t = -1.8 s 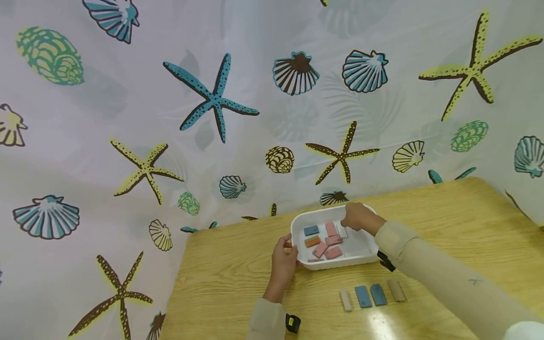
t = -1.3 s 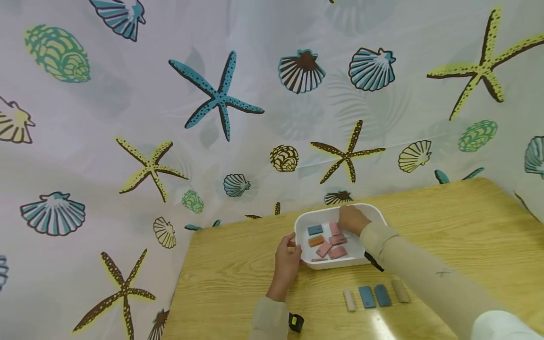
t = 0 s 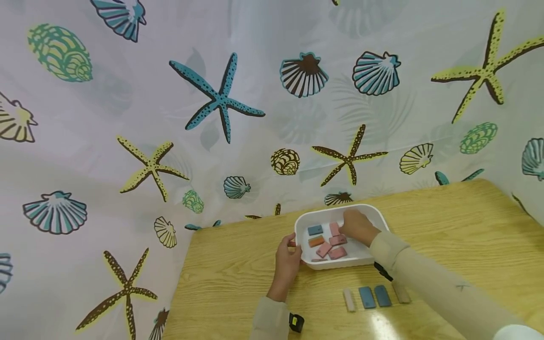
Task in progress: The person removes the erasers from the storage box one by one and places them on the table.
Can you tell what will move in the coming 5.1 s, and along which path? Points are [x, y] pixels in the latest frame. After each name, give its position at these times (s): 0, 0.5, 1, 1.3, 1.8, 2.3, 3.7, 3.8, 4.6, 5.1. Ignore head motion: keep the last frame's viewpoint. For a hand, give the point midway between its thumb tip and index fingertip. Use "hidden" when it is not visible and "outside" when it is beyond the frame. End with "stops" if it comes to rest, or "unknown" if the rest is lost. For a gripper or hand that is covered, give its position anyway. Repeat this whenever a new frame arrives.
white eraser: hidden [340, 228] [348, 248] [358, 261] [376, 264] [399, 286] [416, 303] stops
right hand: [340, 226] [340, 227] [346, 246] [357, 258] [372, 263] [392, 276] [407, 289] [407, 289] [376, 248] [344, 238]

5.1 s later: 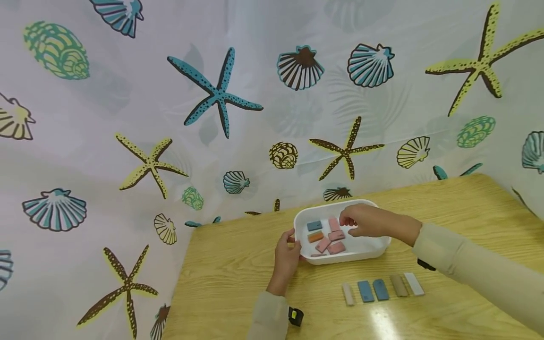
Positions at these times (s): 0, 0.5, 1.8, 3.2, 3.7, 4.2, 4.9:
right hand: [343, 227] [332, 230] [329, 233] [319, 254] [323, 288] [327, 294] [327, 294]

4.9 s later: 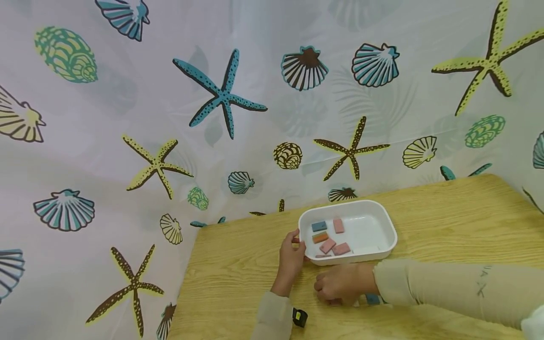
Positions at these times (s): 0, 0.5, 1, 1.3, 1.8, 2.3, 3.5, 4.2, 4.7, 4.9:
pink eraser: [341, 249] [341, 249] [341, 249] [341, 249] [338, 247] [338, 247] [345, 232] [387, 246] [420, 257] [428, 264]
right hand: [332, 295] [316, 275] [319, 243] [327, 238] [331, 244] [333, 244] [342, 232] [381, 241] [412, 253] [421, 260]

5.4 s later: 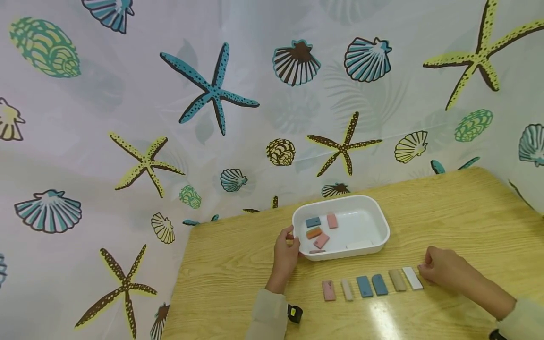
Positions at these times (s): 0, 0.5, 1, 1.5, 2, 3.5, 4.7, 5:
pink eraser: [321, 241] [321, 241] [321, 241] [321, 241] [321, 241] [319, 241] [323, 277] [322, 285]
right hand: [417, 265] [416, 264] [411, 244] [372, 226] [337, 232] [314, 237] [319, 272] [323, 285]

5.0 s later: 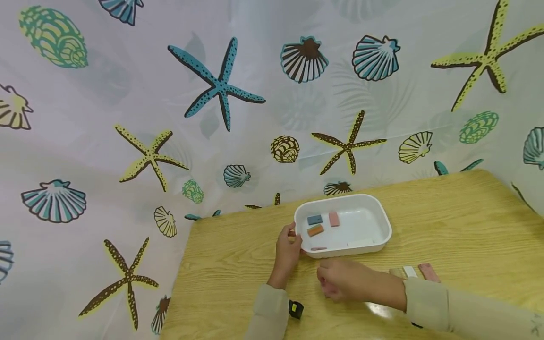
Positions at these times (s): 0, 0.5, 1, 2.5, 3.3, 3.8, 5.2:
pink eraser: [323, 282] hidden hidden [333, 316] stops
right hand: [325, 283] [325, 309] [329, 318] [321, 251] [336, 216] [330, 219] [332, 222]

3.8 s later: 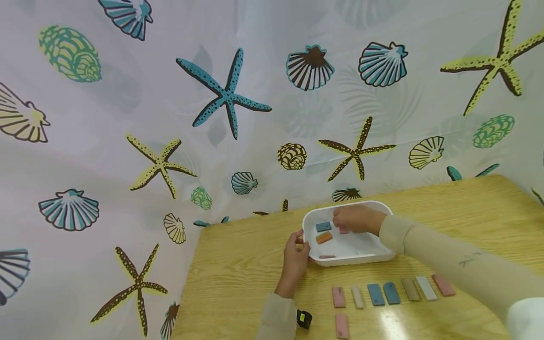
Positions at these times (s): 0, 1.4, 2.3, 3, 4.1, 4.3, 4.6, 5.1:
pink eraser: [343, 229] [343, 227] [350, 259] [359, 300] [361, 321] [362, 323] [365, 327] [365, 327]
right hand: [338, 226] [340, 228] [345, 260] [355, 295] [357, 314] [355, 312] [347, 291] [335, 241]

